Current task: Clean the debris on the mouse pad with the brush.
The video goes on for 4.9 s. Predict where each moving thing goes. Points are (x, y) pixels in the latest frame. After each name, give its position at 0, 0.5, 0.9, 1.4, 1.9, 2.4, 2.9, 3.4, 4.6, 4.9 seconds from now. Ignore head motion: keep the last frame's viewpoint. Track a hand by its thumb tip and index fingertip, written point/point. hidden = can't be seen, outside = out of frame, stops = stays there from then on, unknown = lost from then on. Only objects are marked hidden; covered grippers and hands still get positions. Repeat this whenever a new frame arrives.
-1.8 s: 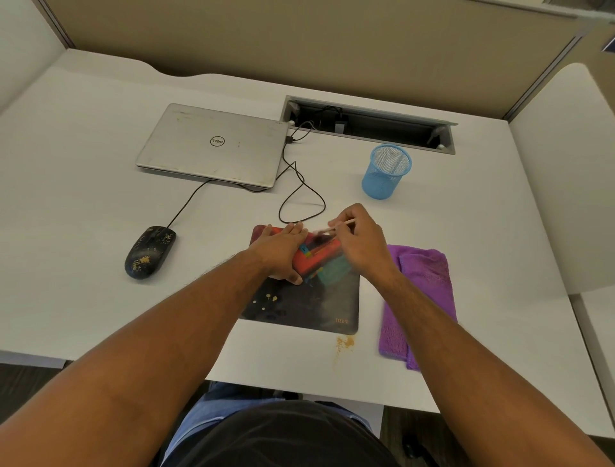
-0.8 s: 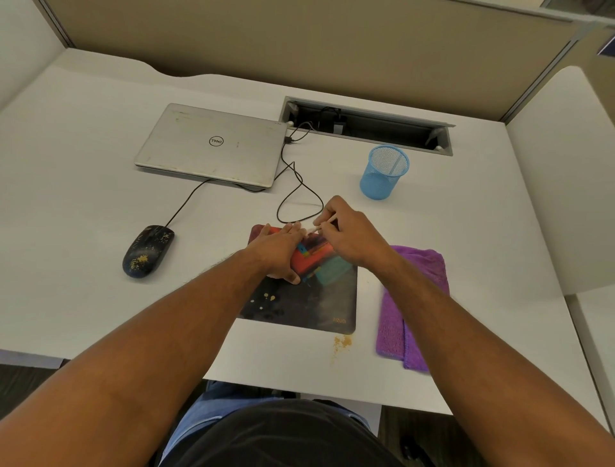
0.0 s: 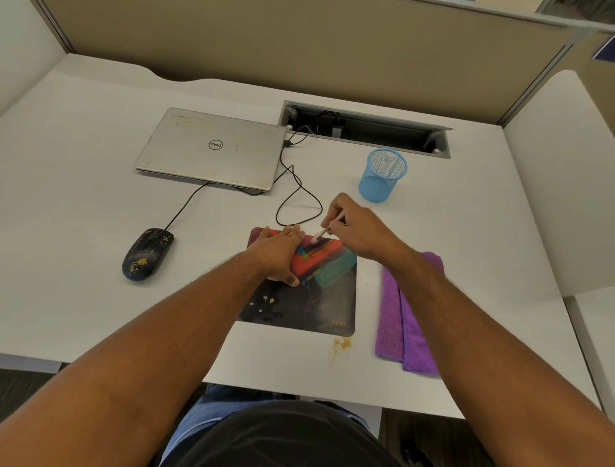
small wooden-handled brush: (328, 227) (354, 235) (363, 253) (368, 245) (365, 236) (360, 246) (352, 268) (357, 235) (342, 246) (340, 237)
right hand: (336, 224)/(331, 221) (359, 229)/(360, 227) (369, 235)/(368, 236) (376, 234)/(374, 235) (370, 236)/(368, 238) (363, 248)/(361, 248) (359, 250)/(357, 249) (360, 232)/(363, 231) (344, 233)/(346, 236) (343, 233)/(342, 236)

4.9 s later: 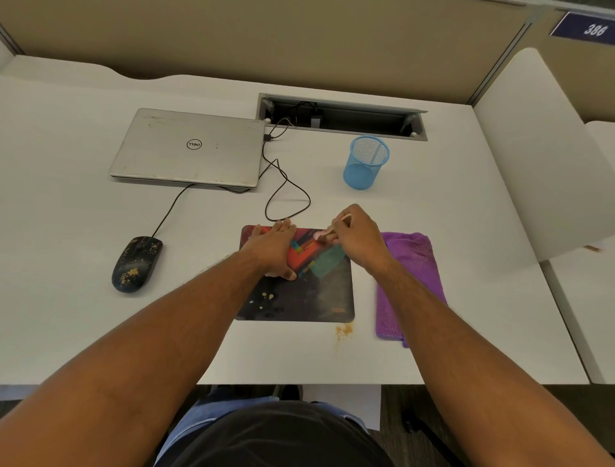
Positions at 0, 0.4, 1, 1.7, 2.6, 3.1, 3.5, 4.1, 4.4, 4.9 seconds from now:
small wooden-handled brush: (332, 227) (326, 250) (357, 240) (357, 250) (349, 276) (347, 249) (343, 256) (333, 247) (328, 275) (306, 286)
right hand: (335, 222)/(334, 225) (332, 233)/(331, 235) (361, 238)/(360, 242) (364, 244)/(363, 246) (356, 249)/(354, 250) (354, 244)/(352, 244) (351, 248)/(350, 247) (341, 243)/(337, 244) (334, 255)/(332, 257) (313, 282)/(307, 282)

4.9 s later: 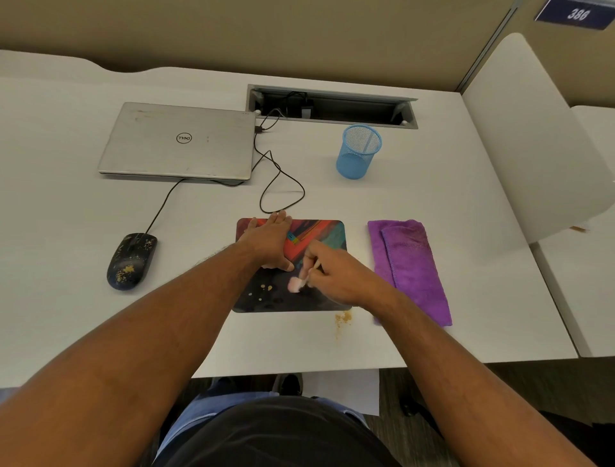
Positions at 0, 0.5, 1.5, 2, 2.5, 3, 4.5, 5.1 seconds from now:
small wooden-handled brush: (305, 275) (326, 277) (353, 262) (363, 280) (362, 276) (355, 283) (367, 293) (353, 297)
right hand: (312, 271)/(306, 271) (329, 259)/(325, 258) (359, 258)/(358, 258) (366, 266)/(370, 267) (371, 262)/(373, 263) (362, 275)/(364, 275) (376, 284)/(378, 284) (364, 288)/(363, 290)

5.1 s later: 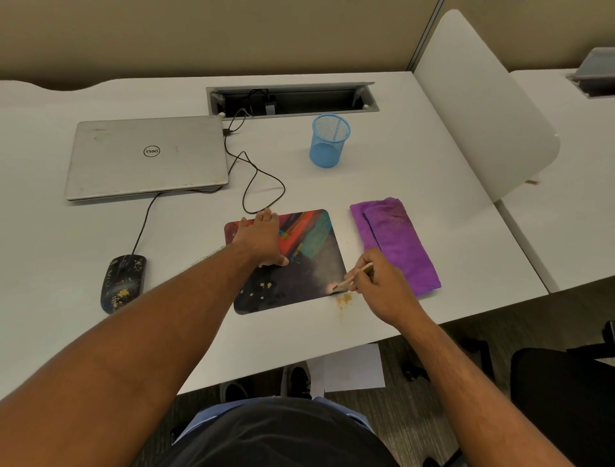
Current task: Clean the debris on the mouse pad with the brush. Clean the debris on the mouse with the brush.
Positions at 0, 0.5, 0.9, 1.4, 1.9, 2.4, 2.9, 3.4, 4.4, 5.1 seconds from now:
small wooden-handled brush: (351, 277) (359, 273) (330, 253) (220, 241) (152, 235) (158, 236) (159, 245) (149, 272) (133, 292) (162, 271)
black wired mouse: (124, 283) (124, 283) (124, 283) (124, 283) (122, 285) (141, 281) (141, 281) (144, 281) stops
left hand: (288, 262)/(275, 211) (289, 260)/(274, 211) (271, 255)/(253, 222) (157, 304)/(115, 242) (122, 323)/(104, 251) (146, 315)/(130, 251) stops
right hand: (359, 267)/(359, 270) (364, 262)/(365, 260) (336, 246)/(344, 237) (218, 230)/(224, 224) (155, 224)/(156, 221) (162, 227)/(161, 226) (166, 237)/(164, 235) (160, 266)/(151, 264) (142, 302)/(135, 300) (170, 266)/(165, 264)

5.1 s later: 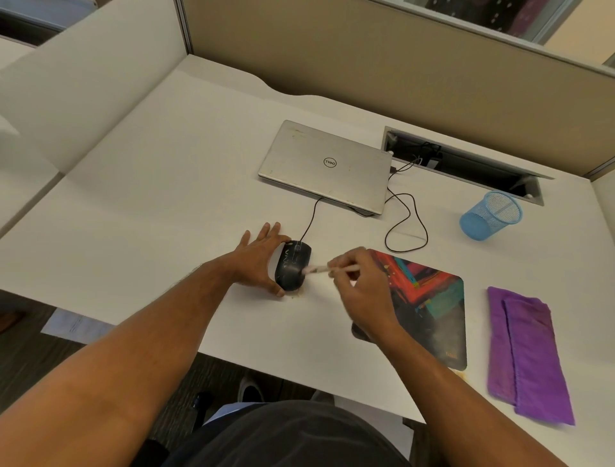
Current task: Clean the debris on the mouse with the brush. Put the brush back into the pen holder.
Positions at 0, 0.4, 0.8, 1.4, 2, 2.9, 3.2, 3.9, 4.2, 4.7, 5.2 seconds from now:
small wooden-handled brush: (330, 270) (334, 273) (332, 247) (327, 249) (332, 256) (369, 294) (442, 268) (535, 207) (517, 212) (496, 214) (503, 217)
left hand: (285, 295)/(288, 238) (286, 294)/(288, 237) (285, 294)/(289, 237) (286, 294)/(289, 237) (286, 295)/(289, 238) (298, 287)/(291, 230) (358, 243)/(351, 203) (496, 215)/(496, 183) (501, 213)/(504, 179) (497, 220)/(496, 187) (494, 221)/(498, 190)
right hand: (335, 269)/(337, 266) (346, 270)/(346, 268) (343, 246)/(341, 243) (332, 248)/(330, 247) (342, 258)/(339, 254) (382, 291)/(379, 291) (450, 268)/(450, 266) (536, 216)/(539, 208) (508, 227)/(520, 207) (486, 230)/(496, 208) (522, 231)/(529, 210)

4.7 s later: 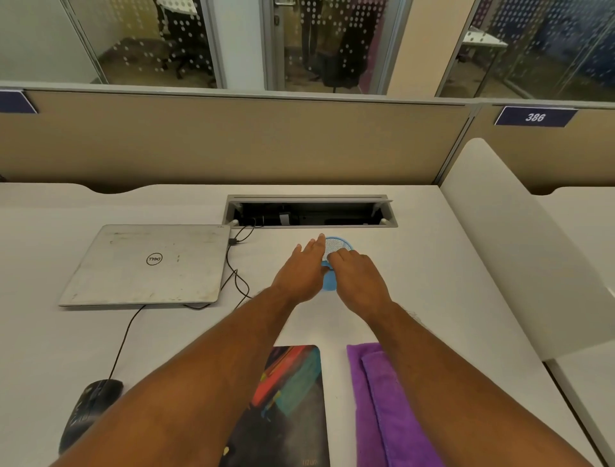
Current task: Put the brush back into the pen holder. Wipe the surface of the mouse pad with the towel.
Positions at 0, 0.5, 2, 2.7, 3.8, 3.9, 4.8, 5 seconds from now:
purple towel: (392, 414) (392, 414) (327, 410) (249, 408) (232, 412) (224, 402) (231, 401) (224, 415)
left hand: (331, 270)/(321, 235) (326, 273)/(320, 240) (292, 361)/(299, 355) (194, 429)/(198, 352) (197, 428)/(196, 349) stops
right hand: (327, 283)/(331, 256) (357, 275)/(356, 250) (328, 378)/(329, 351) (232, 386)/(226, 356) (215, 392)/(214, 351) (208, 387)/(208, 347) (214, 387)/(209, 345) (202, 414)/(196, 372)

